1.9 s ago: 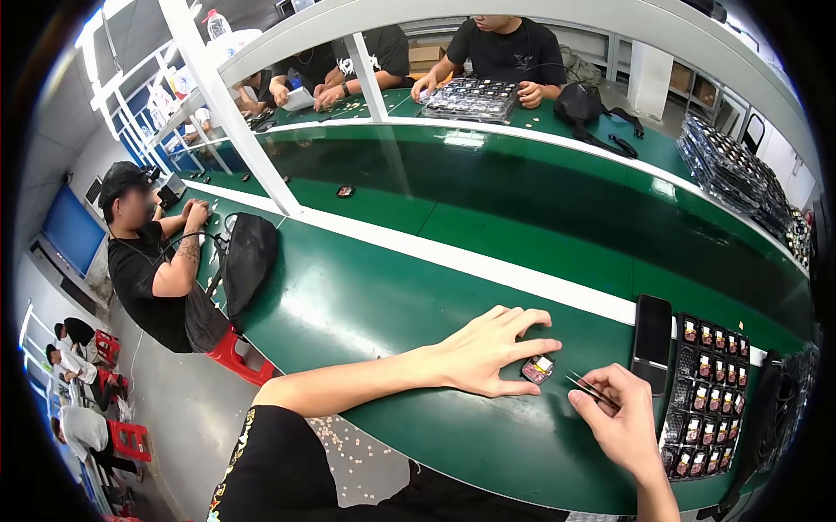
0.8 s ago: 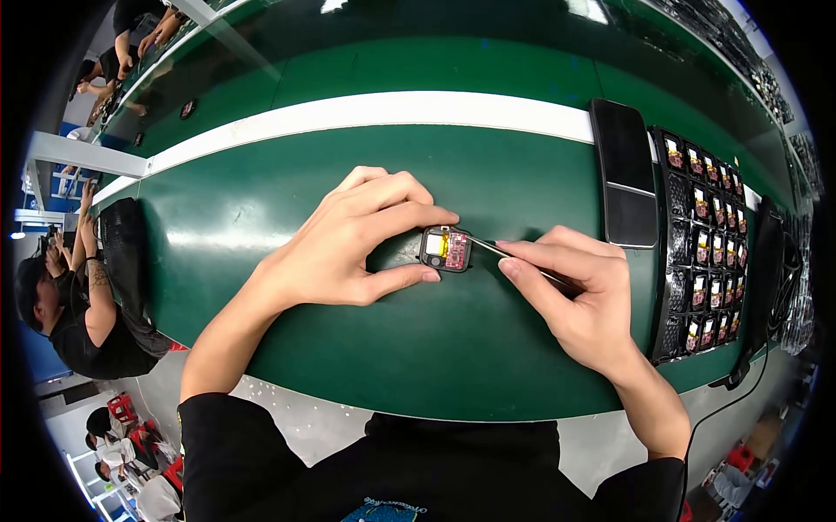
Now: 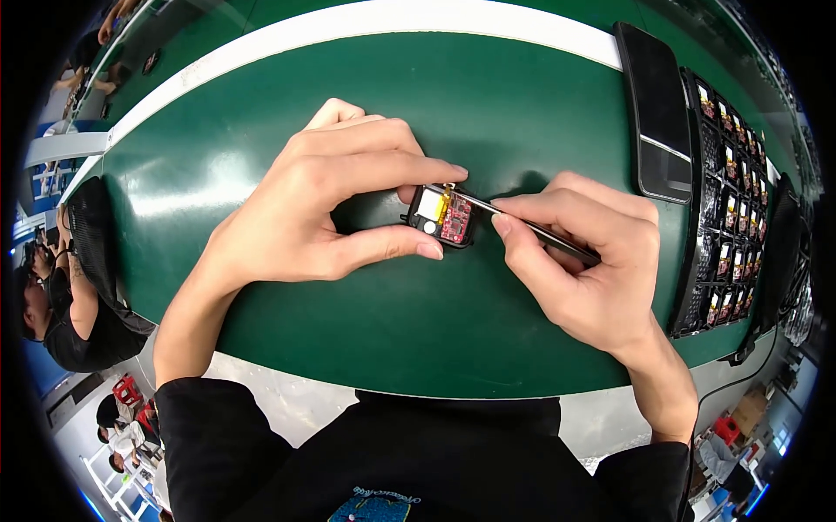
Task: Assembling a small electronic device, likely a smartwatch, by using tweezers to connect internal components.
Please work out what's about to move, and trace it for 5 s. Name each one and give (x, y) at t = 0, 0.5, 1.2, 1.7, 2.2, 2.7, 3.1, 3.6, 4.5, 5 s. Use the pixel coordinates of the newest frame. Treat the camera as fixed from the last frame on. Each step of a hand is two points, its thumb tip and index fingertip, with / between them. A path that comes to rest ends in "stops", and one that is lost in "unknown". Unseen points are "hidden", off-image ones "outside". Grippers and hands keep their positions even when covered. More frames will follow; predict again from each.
metal tweezers: (525, 226) (529, 222) (528, 225) (526, 226) (526, 223) (524, 227) (503, 222) (521, 223) (523, 231) (526, 236)
left hand: (419, 265)/(449, 178) (436, 248)/(445, 174) (409, 268)/(431, 178) (409, 270)/(431, 180) (412, 266)/(436, 178) (414, 262)/(436, 176) (418, 264)/(432, 179) (408, 272)/(424, 177) (406, 271)/(426, 191) (408, 271)/(426, 195)
right hand: (510, 225)/(508, 214) (516, 224)/(515, 209) (508, 222)/(500, 197) (512, 223)/(505, 210) (515, 222)/(509, 200) (515, 223)/(506, 197) (502, 220)/(492, 193) (506, 227)/(496, 207) stops

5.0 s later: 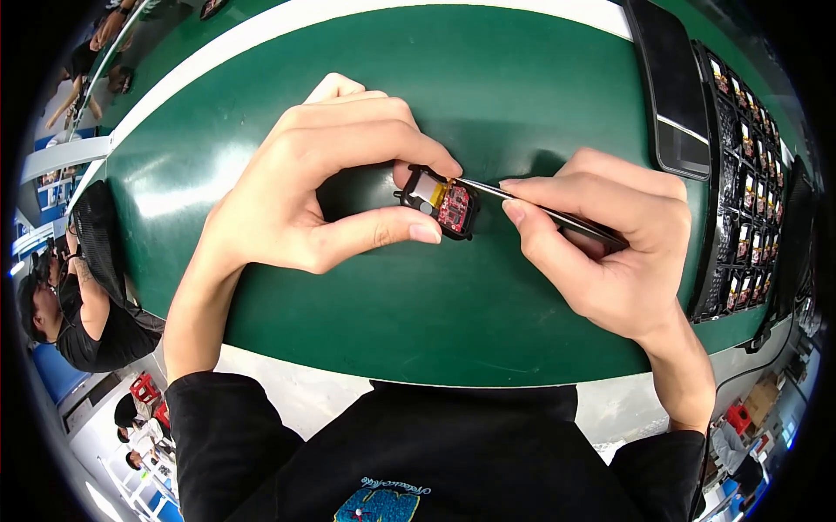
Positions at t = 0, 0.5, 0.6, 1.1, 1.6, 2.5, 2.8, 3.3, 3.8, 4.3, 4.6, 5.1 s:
metal tweezers: (541, 211) (530, 212) (537, 210) (515, 202) (495, 207) (705, 132) (591, 134) (566, 182) (551, 185) (528, 171) (523, 174) (546, 190)
open black smartwatch case: (439, 201) (442, 193) (438, 190) (458, 204) (476, 204) (694, 133) (731, 124) stops
open black smartwatch case: hidden hidden outside outside outside (434, 91) (451, 105) (467, 167) (467, 171) (466, 160) (452, 166) (451, 181)
left hand: (416, 252)/(432, 171) (420, 242)/(437, 161) (415, 236)/(434, 156) (438, 249)/(471, 152) (405, 213)/(453, 136) (399, 140)/(455, 56) (451, 176)/(446, 49) (441, 217)/(470, 137) (441, 222)/(467, 131) (439, 215)/(449, 132) (427, 216)/(438, 129) (424, 221)/(448, 149)
right hand: (521, 207)/(511, 187) (518, 206)/(502, 184) (523, 204)/(515, 183) (489, 234)/(498, 177) (473, 236)/(500, 179) (687, 130)/(700, 111) (577, 145)/(571, 118) (552, 183)/(540, 156) (536, 183)/(529, 166) (536, 184)/(532, 155) (532, 180)/(524, 157) (528, 192)/(516, 171)

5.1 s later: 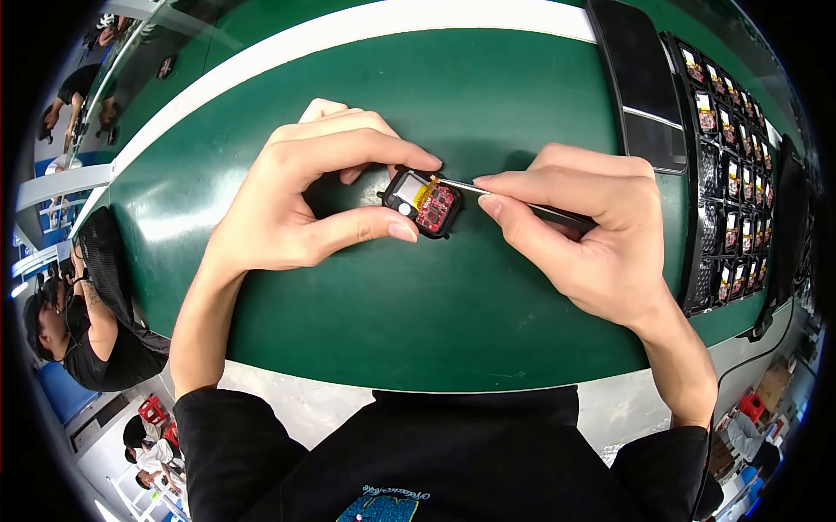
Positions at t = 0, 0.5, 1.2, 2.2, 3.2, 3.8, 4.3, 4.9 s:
metal tweezers: (515, 202) (513, 211) (522, 192) (713, 157) (521, 170) (512, 200) (511, 199) (506, 197)
open black smartwatch case: (422, 202) (425, 209) (447, 203) (693, 156) (712, 171) stops
open black smartwatch case: hidden hidden (152, 56) (196, 46) (387, 180) (400, 200) (401, 196) (389, 204)
left hand: (404, 239)/(422, 171) (414, 261)/(422, 181) (442, 247)/(452, 176) (209, 47)/(199, 39) (406, 208)/(428, 119) (417, 244)/(420, 162) (420, 245)/(417, 153) (404, 247)/(411, 163)
right hand: (498, 206)/(485, 186) (496, 209)/(479, 190) (510, 203)/(506, 170) (684, 166)/(717, 166) (508, 178)/(491, 141) (496, 201)/(488, 186) (500, 202)/(492, 177) (494, 199)/(479, 178)

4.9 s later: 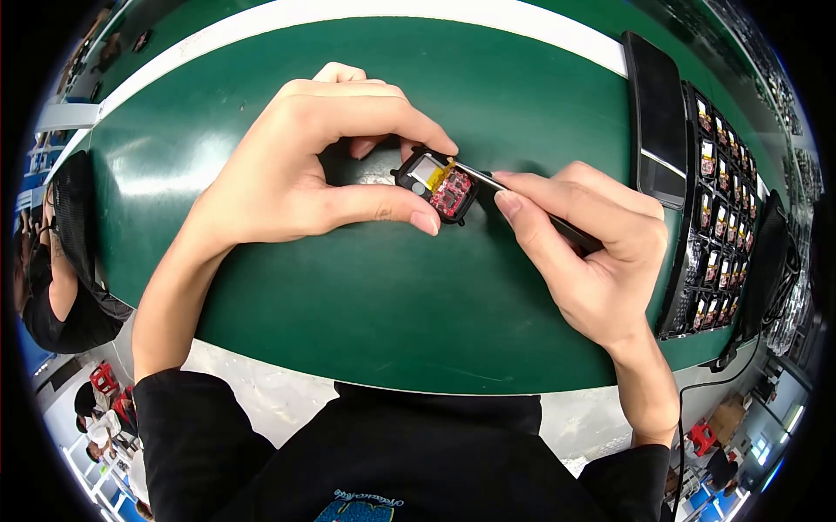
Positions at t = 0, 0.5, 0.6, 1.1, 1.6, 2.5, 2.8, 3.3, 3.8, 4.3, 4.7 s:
metal tweezers: (525, 202) (526, 212) (527, 212) (527, 215) (524, 217) (521, 212) (521, 213) (522, 213) (534, 184) (465, 199) (543, 224)
open black smartwatch case: (436, 185) (434, 193) (436, 193) (433, 198) (434, 199) (433, 194) (434, 195) (435, 195) (436, 195) (438, 200) (536, 225)
left hand: (410, 237)/(434, 152) (406, 242)/(434, 159) (409, 243)/(435, 159) (404, 249)/(428, 168) (407, 249)/(424, 169) (412, 249)/(423, 162) (416, 252)/(427, 164) (416, 250)/(429, 164) (412, 240)/(433, 163) (392, 231)/(439, 157) (381, 179)/(405, 103)
right hand: (512, 203)/(504, 179) (511, 211)/(503, 191) (511, 211)/(503, 191) (513, 214)/(500, 193) (504, 214)/(495, 191) (503, 212)/(496, 191) (505, 209)/(494, 190) (506, 213)/(498, 192) (519, 193)/(517, 169) (442, 243)/(457, 175) (516, 251)/(550, 197)

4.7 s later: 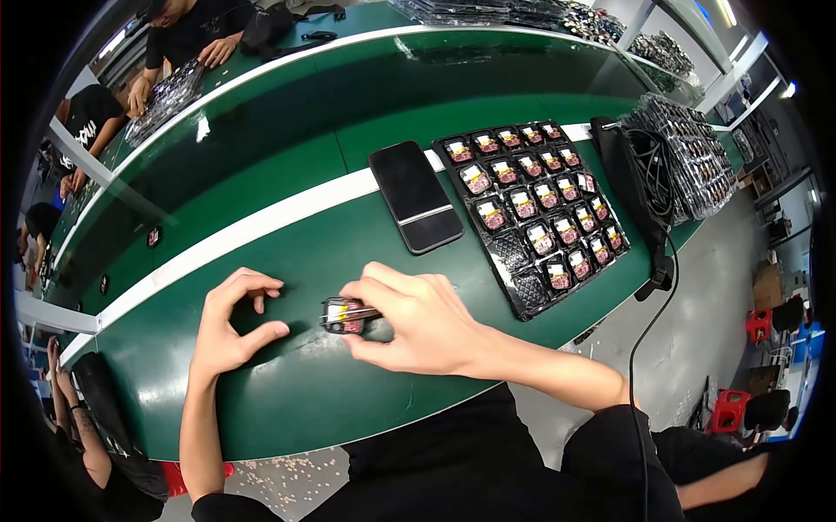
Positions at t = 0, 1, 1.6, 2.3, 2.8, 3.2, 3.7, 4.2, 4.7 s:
metal tweezers: (362, 312) (425, 274) (335, 292) (346, 312) (341, 310) (339, 313) (353, 308) (351, 306) (371, 289)
open black smartwatch case: (344, 316) hidden (501, 255) (501, 255) (501, 255) (501, 255) (501, 255) hidden hidden
open black smartwatch case: hidden (214, 240) (284, 303) (306, 326) (304, 323) (305, 323) (310, 319) stops
left hand: (283, 331)/(275, 287) (224, 254)/(206, 216) (298, 331)/(286, 271) (309, 357)/(302, 304) (311, 351)/(298, 304) (310, 347)/(298, 308) (320, 344)/(306, 311) stops
right hand: (358, 334)/(354, 296) (406, 292)/(407, 263) (338, 302)/(327, 289) (338, 317)/(331, 308) (345, 313)/(332, 302) (343, 316)/(326, 305) (349, 309)/(337, 301) (353, 306)/(340, 295) (365, 288)/(356, 279)

